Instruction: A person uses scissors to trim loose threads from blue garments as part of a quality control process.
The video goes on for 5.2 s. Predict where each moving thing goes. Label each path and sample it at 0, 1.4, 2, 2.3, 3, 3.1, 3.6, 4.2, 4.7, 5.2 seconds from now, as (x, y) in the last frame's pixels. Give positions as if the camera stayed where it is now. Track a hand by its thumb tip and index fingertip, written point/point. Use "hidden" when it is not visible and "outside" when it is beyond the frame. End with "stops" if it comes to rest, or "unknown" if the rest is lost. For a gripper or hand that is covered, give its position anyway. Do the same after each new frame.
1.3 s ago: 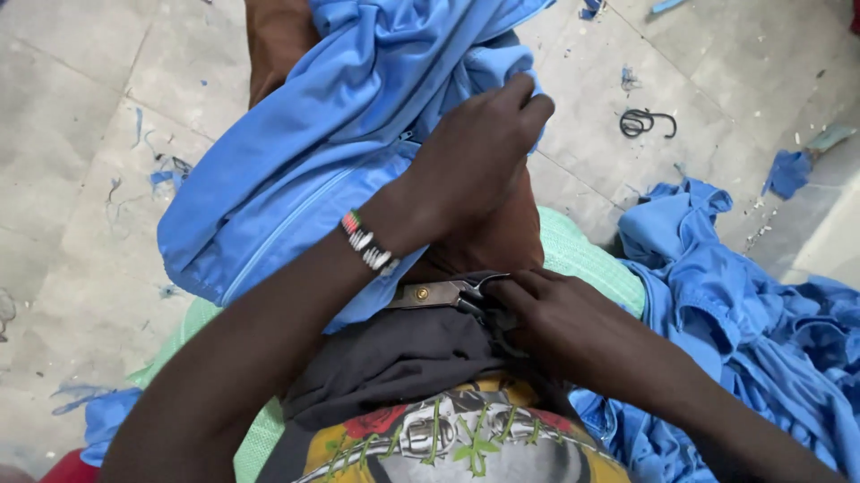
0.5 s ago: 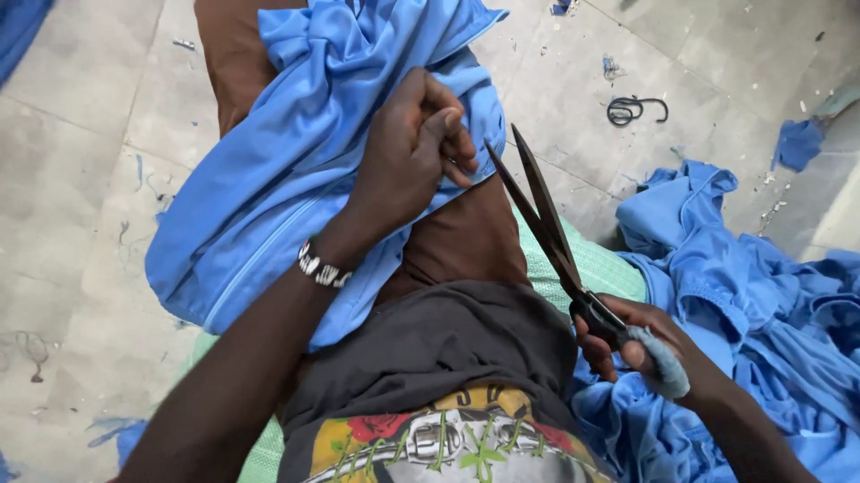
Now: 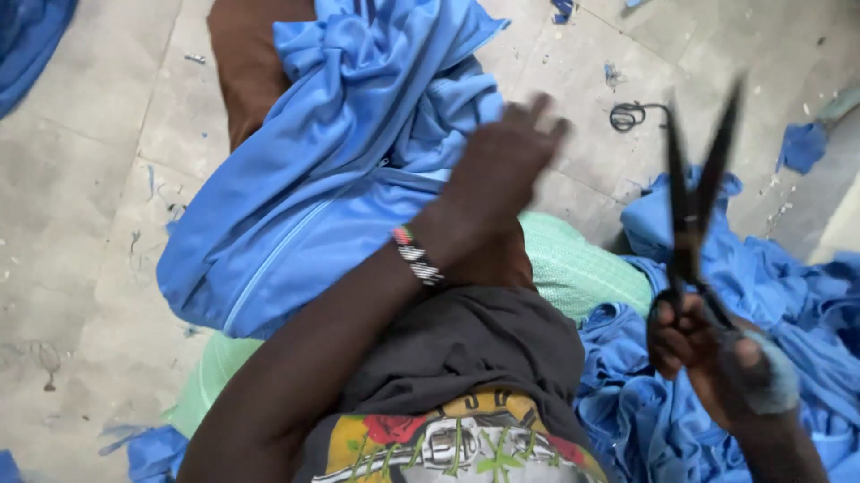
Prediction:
large metal tailor's scissors: (687, 248) (598, 258) (559, 273) (554, 273) (541, 284) (531, 278) (513, 268) (582, 215) (531, 297) (410, 331)
blue zip track jacket: (329, 174) (329, 174) (331, 150) (325, 159) (326, 160) (325, 160) (323, 166) (331, 176) (346, 157) (325, 136)
left hand: (526, 174)/(553, 123) (558, 136)/(559, 136) (428, 187)/(441, 154) (461, 191)/(473, 155) (447, 162)/(449, 163) (437, 167)/(447, 166) (432, 176)/(441, 176) (530, 236)/(526, 220) (359, 188)/(323, 147) (174, 147)/(165, 118)
right hand: (741, 336)/(671, 305) (681, 323)/(612, 322) (648, 333)/(585, 326) (642, 328)/(584, 325) (642, 334)/(579, 347) (629, 329)/(569, 335) (593, 327)/(539, 341) (643, 293)/(577, 290) (580, 367)/(550, 306) (517, 356)/(470, 311)

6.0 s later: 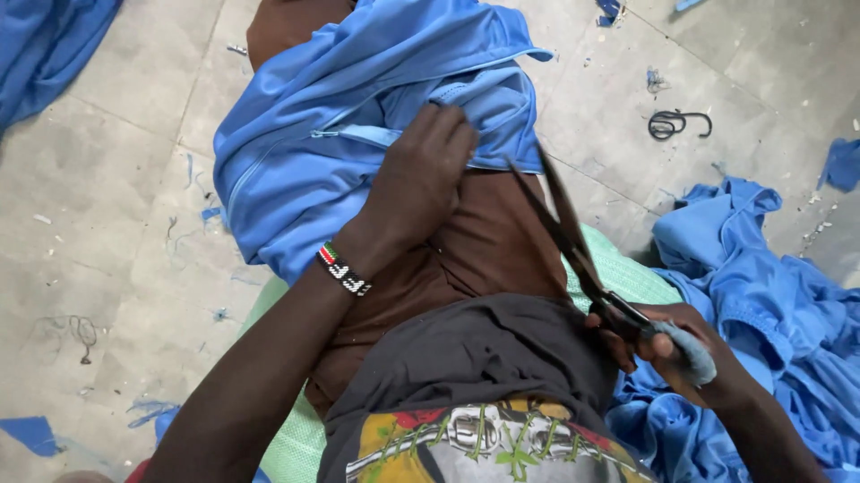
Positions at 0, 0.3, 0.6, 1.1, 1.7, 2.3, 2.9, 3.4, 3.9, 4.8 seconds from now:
large metal tailor's scissors: (580, 264) (552, 264) (514, 326) (414, 328) (390, 311) stops
blue zip track jacket: (363, 134) (358, 133) (380, 133) (373, 133) (380, 127) (377, 139) (387, 164) (390, 162) (387, 149) (374, 154)
left hand: (458, 154)/(468, 148) (448, 145)/(450, 147) (277, 98)/(279, 100) (315, 162)/(277, 105) (339, 215)/(324, 141) (340, 199)/(346, 180) (342, 269)/(327, 268) (378, 284)/(330, 277) (468, 213)/(460, 183) (422, 200)/(428, 173)
right hand: (657, 337)/(591, 329) (640, 321)/(571, 321) (595, 368)/(554, 327) (520, 360)/(518, 343) (370, 227)/(374, 195) (378, 206)/(378, 201) (538, 127)/(579, 137) (586, 140)/(638, 157) (469, 235)/(520, 281) (505, 308)/(479, 277)

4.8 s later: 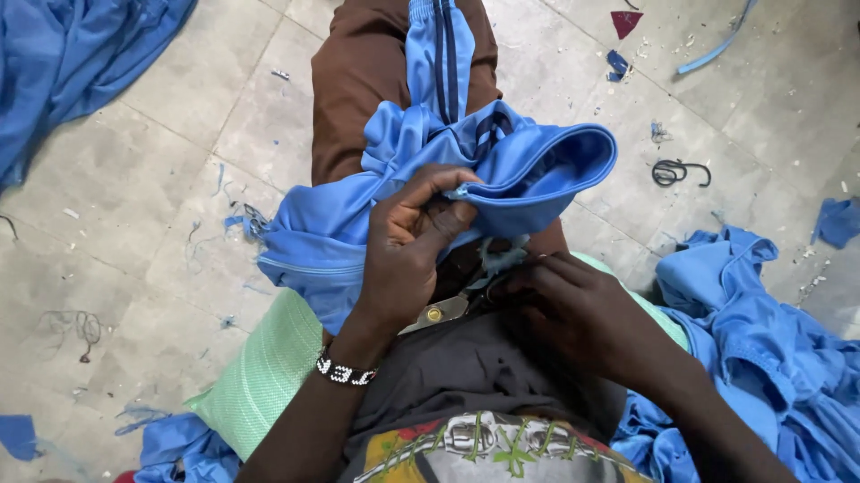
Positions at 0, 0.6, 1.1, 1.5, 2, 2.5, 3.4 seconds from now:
large metal tailor's scissors: (441, 313) (441, 313) (441, 313) (416, 309) (420, 325) (477, 327) (544, 231)
blue zip track jacket: (430, 168) (429, 169) (422, 171) (419, 176) (419, 178) (395, 184) (357, 180)
left hand: (475, 211)/(483, 187) (475, 226)/(486, 200) (469, 233)/(473, 196) (405, 191)/(404, 155) (407, 194)/(406, 159) (369, 209)/(374, 173) (430, 241)/(427, 195)
right hand: (530, 323)/(509, 291) (526, 309)/(499, 259) (502, 296)/(478, 261) (489, 292)/(480, 229) (496, 319)/(509, 331) (585, 362)/(531, 316) (586, 329)/(619, 239)

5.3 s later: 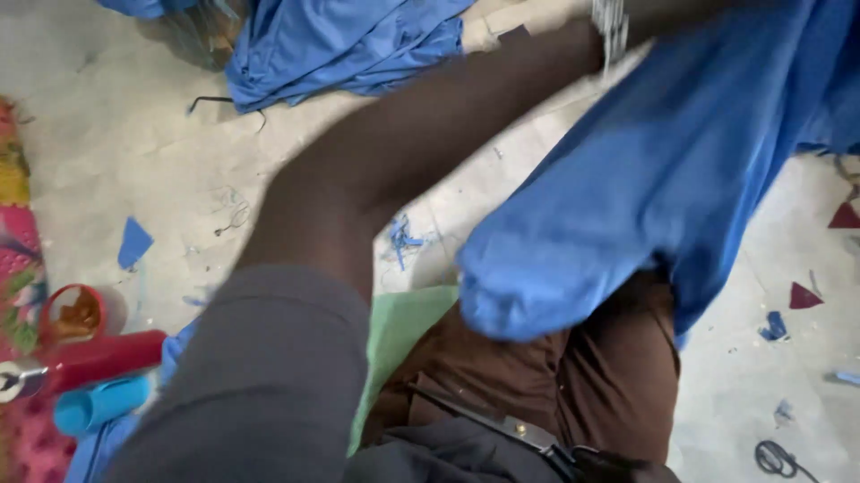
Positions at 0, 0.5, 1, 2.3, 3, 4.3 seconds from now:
large metal tailor's scissors: (521, 431) (565, 474) (504, 413) (594, 462) hidden (629, 420)
blue zip track jacket: hidden hidden hidden hidden outside (804, 283)

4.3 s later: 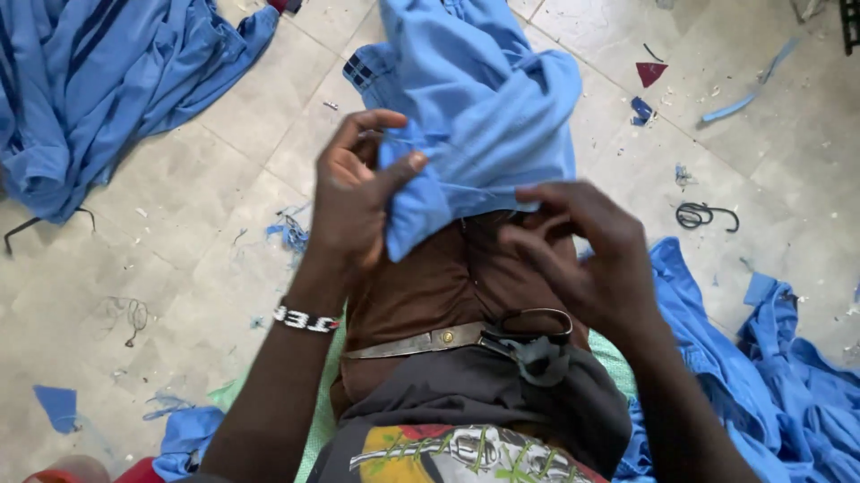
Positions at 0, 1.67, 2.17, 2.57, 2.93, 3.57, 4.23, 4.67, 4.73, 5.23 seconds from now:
blue zip track jacket: (477, 127) (469, 162) (459, 161) (425, 163) (421, 170) (417, 176) (440, 105) (550, 21) outside outside
left hand: (424, 169)/(403, 125) (404, 227)/(396, 211) (346, 212)/(323, 179) (272, 222)/(249, 188) (275, 224)/(256, 192) (292, 241)/(274, 213) (489, 176)/(456, 99) (462, 1)/outside outside outside

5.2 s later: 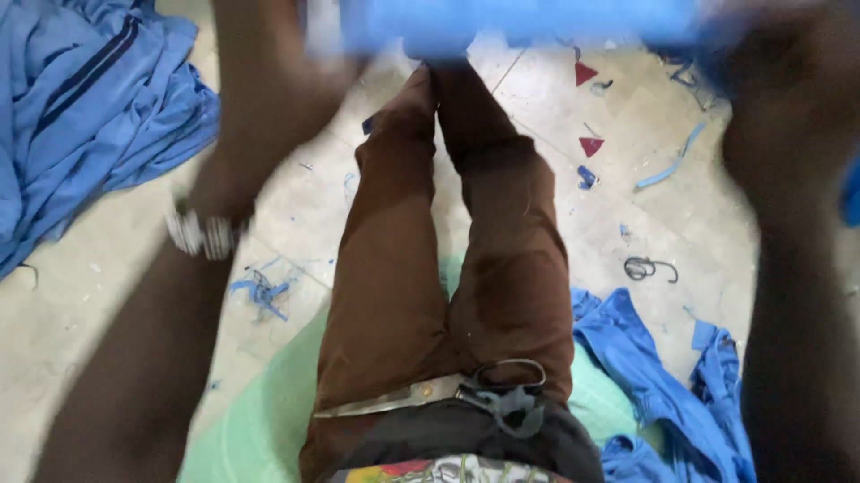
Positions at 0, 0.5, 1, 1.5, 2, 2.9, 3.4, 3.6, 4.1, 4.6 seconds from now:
large metal tailor's scissors: (430, 390) (430, 390) (430, 390) (465, 360) (568, 388) (541, 347) (525, 339) (520, 340) (503, 357) (520, 362)
blue zip track jacket: (517, 24) (465, 206) (483, 215) (486, 199) (485, 202) (470, 197) (470, 198) (465, 205) stops
left hand: (365, 85)/(363, 65) (374, 306)/(373, 293) (479, 299)/(466, 286) (496, 241)/(499, 244) (479, 242)/(482, 245) (460, 245)/(468, 248) (461, 257)/(469, 253) (455, 265)/(458, 261) (284, 293)/(270, 311) (400, 292)/(382, 258)
right hand: (680, 69)/(674, 79) (559, 299)/(542, 283) (520, 382)/(494, 342) (548, 401)/(513, 347) (612, 468)/(581, 433) (607, 421)/(565, 420) (579, 402)/(542, 401) (570, 406)/(536, 399) (577, 414)/(532, 406) (613, 422)/(557, 408)

